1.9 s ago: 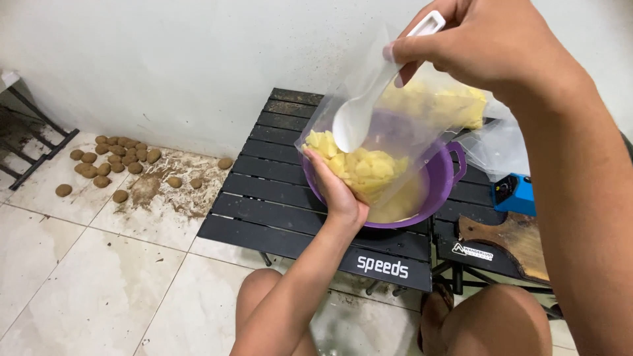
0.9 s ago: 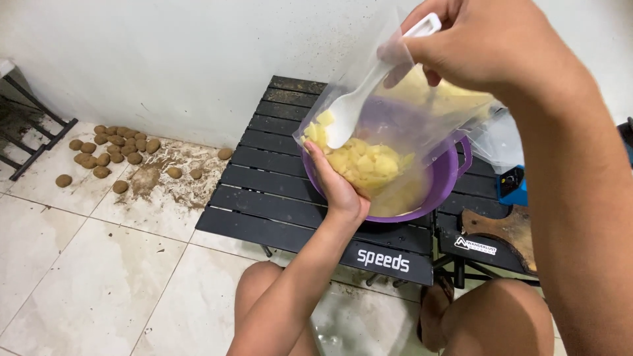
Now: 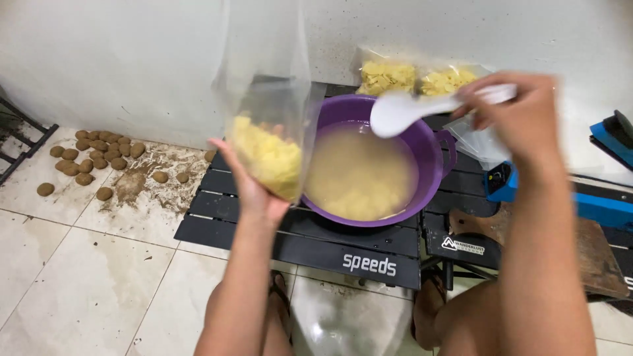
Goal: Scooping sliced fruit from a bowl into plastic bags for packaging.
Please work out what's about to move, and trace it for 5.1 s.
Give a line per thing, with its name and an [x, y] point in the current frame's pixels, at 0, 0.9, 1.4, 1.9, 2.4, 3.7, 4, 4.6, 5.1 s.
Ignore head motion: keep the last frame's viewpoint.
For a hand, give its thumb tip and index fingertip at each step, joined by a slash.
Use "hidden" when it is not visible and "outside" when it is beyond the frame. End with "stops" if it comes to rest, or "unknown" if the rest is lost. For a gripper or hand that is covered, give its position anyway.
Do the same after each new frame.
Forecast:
clear plastic bag partly filled with yellow slices: [267, 104] [266, 131] [277, 126] [283, 125] [269, 122] [307, 107] [302, 107] stops
white plastic spoon: [435, 105] [378, 168] [382, 178] [389, 168] [399, 176] [381, 185] [380, 186] [394, 174] [392, 173]
left hand: [208, 146]/[252, 121] [218, 153]/[252, 139] [219, 146]/[262, 141] [227, 145]/[266, 135] [207, 149]/[253, 126] [246, 125]/[270, 106] [241, 127]/[264, 109] [247, 132]/[271, 110] [246, 131]/[273, 112]
right hand: [462, 92]/[468, 90] [399, 166]/[383, 160] [395, 173]/[385, 174] [424, 167]/[407, 159] [430, 172]/[414, 165] [408, 187]/[389, 173] [399, 178]/[392, 181] [422, 165]/[414, 161] [417, 162]/[407, 159]

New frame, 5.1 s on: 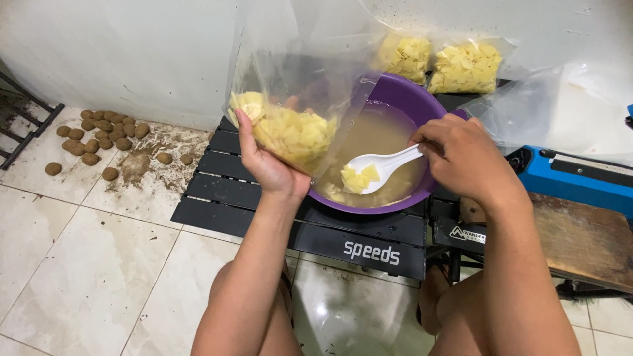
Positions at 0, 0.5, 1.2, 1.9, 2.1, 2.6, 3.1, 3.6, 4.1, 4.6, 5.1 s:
clear plastic bag partly filled with yellow slices: [299, 89] [297, 88] [294, 87] [297, 91] [293, 90] [290, 90] [303, 97] [310, 156] [347, 165] [440, 200] [428, 201]
white plastic spoon: [399, 160] [404, 154] [381, 183] [368, 175] [368, 167] [397, 145] [467, 109] [481, 103] [515, 99] [476, 147] [429, 151]
left hand: [237, 115]/[267, 93] [237, 117]/[265, 95] [241, 118]/[271, 98] [243, 120]/[275, 101] [237, 118]/[269, 103] [234, 115]/[265, 100] [235, 125]/[277, 102] [236, 180]/[282, 159] [284, 194]/[280, 161] [308, 212]/[367, 184] [323, 235]/[366, 196]
right hand: [427, 148]/[416, 144] [435, 141]/[424, 139] [408, 171]/[393, 165] [398, 162]/[382, 157] [392, 155]/[387, 158] [429, 141]/[416, 141] [517, 106]/[519, 98] [523, 106]/[519, 100] outside/[593, 87] [531, 108]/[519, 113] [453, 118]/[450, 119]

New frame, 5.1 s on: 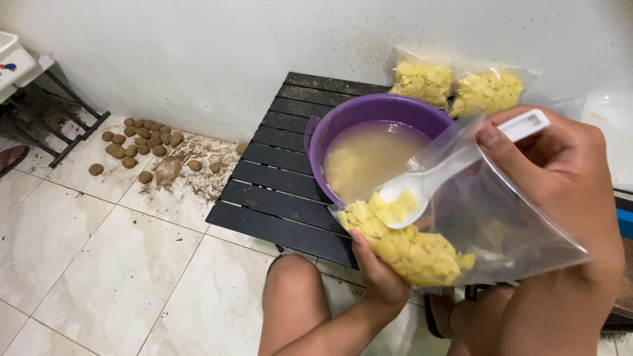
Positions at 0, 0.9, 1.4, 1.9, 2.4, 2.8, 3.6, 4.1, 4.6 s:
clear plastic bag partly filled with yellow slices: [450, 213] [408, 175] [406, 176] [413, 174] [409, 180] [416, 180] [327, 156] [294, 147] [280, 137]
white plastic spoon: [457, 163] [390, 114] [367, 136] [388, 126] [377, 146] [403, 149] [537, 104] [437, 151] [412, 152]
left hand: [349, 235]/[391, 205] [332, 218]/[353, 182] [330, 219]/[351, 175] [330, 221]/[348, 180] [330, 222]/[350, 180] [327, 217]/[353, 184] [261, 187]/[281, 161] [242, 166]/[286, 155] [256, 154]/[295, 142]
right hand: [480, 136]/[477, 137] [402, 73]/[407, 81] [371, 99]/[373, 106] [399, 90]/[398, 89] [387, 112]/[383, 114] [422, 129]/[416, 123] [632, 93]/[603, 96] [445, 154]/[444, 152] [420, 160]/[421, 157]

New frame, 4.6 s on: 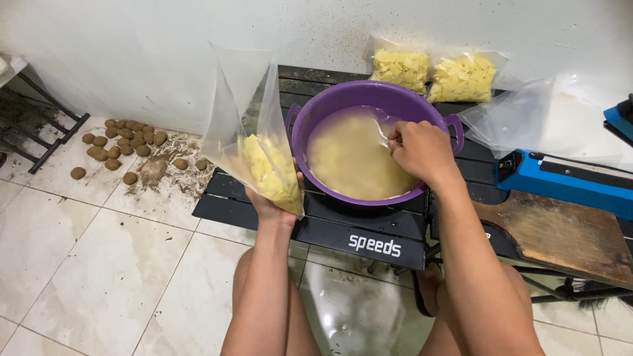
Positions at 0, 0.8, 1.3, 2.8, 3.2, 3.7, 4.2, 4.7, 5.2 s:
clear plastic bag partly filled with yellow slices: [254, 133] [259, 132] [275, 130] [271, 122] [272, 124] [266, 125] [275, 125] [244, 121] [283, 127]
white plastic spoon: [387, 138] [356, 177] [385, 160] [377, 167] [389, 158] [402, 138] [415, 131] [423, 132] [421, 135]
left hand: [230, 152]/[271, 137] [224, 150]/[262, 130] [228, 150]/[262, 129] [222, 145]/[257, 123] [226, 147]/[259, 129] [228, 160]/[256, 132] [230, 164]/[261, 134] [219, 161]/[240, 132] [230, 162]/[256, 136]
right hand: [395, 146]/[396, 143] [372, 172]/[368, 179] [403, 144]/[397, 147] [398, 148]/[392, 165] [409, 129]/[408, 148] [431, 108]/[425, 124] [448, 102]/[442, 110] [454, 106]/[449, 114] [455, 109]/[447, 117]

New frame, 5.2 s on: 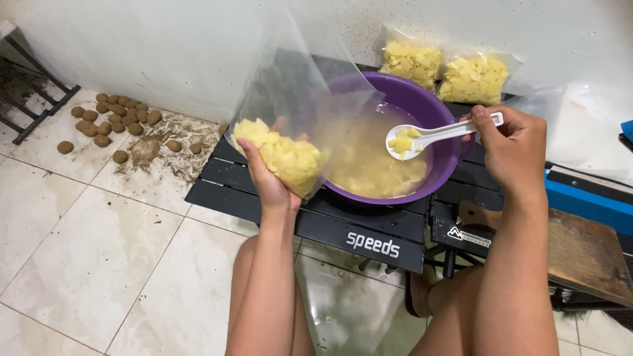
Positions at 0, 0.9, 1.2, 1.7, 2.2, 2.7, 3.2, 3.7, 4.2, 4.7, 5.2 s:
clear plastic bag partly filled with yellow slices: [297, 114] [354, 144] [369, 158] [356, 148] [356, 149] [361, 150] [361, 157] [333, 148] stops
white plastic spoon: [438, 133] [510, 101] [491, 111] [473, 102] [497, 97] [509, 96] [420, 113] [294, 97] [301, 101] [314, 104] [317, 117]
left hand: [240, 146]/[268, 121] [274, 167]/[294, 147] [295, 177]/[306, 157] [288, 177]/[293, 155] [288, 176]/[289, 154] [288, 176]/[291, 155] [284, 176]/[299, 155] [264, 178]/[301, 148] [263, 173]/[298, 145] [276, 170]/[307, 147] [270, 168]/[300, 140]
right hand: [476, 110]/[467, 117] [627, 104]/[590, 95] [611, 98]/[568, 98] [580, 88]/[549, 93] [608, 92]/[570, 92] [623, 95]/[590, 92] [472, 75]/[462, 80] [300, 46]/[310, 60] [306, 48]/[315, 56] [324, 55]/[334, 62] [330, 95]/[336, 96]

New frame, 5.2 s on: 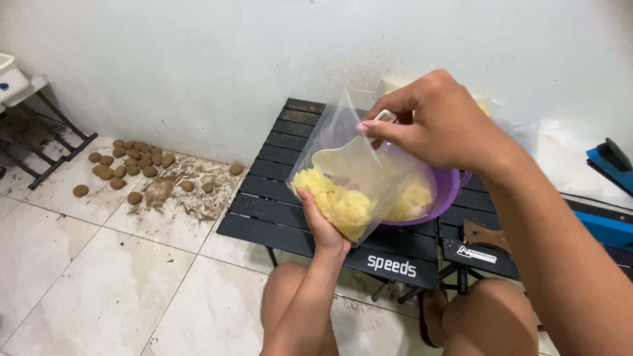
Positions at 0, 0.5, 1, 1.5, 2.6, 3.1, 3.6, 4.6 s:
clear plastic bag partly filled with yellow slices: [354, 173] [358, 177] [315, 152] [239, 141] [301, 125] [309, 130] [308, 121] [300, 122]
white plastic spoon: [354, 146] [366, 148] [467, 117] [409, 152] [383, 178] [402, 190] [416, 172] [424, 167]
left hand: [299, 193]/[322, 169] [303, 197]/[324, 177] [268, 174]/[284, 157] [246, 158]/[277, 136] [278, 137]/[303, 127] [278, 143]/[301, 125] [286, 153]/[310, 132] [286, 137]/[313, 121]
right hand: [365, 130]/[368, 131] [382, 132]/[380, 127] [523, 95]/[514, 104] [425, 149]/[424, 149] [406, 173]/[389, 176] [417, 185]/[408, 188] [433, 158]/[428, 162] [436, 160]/[432, 167]

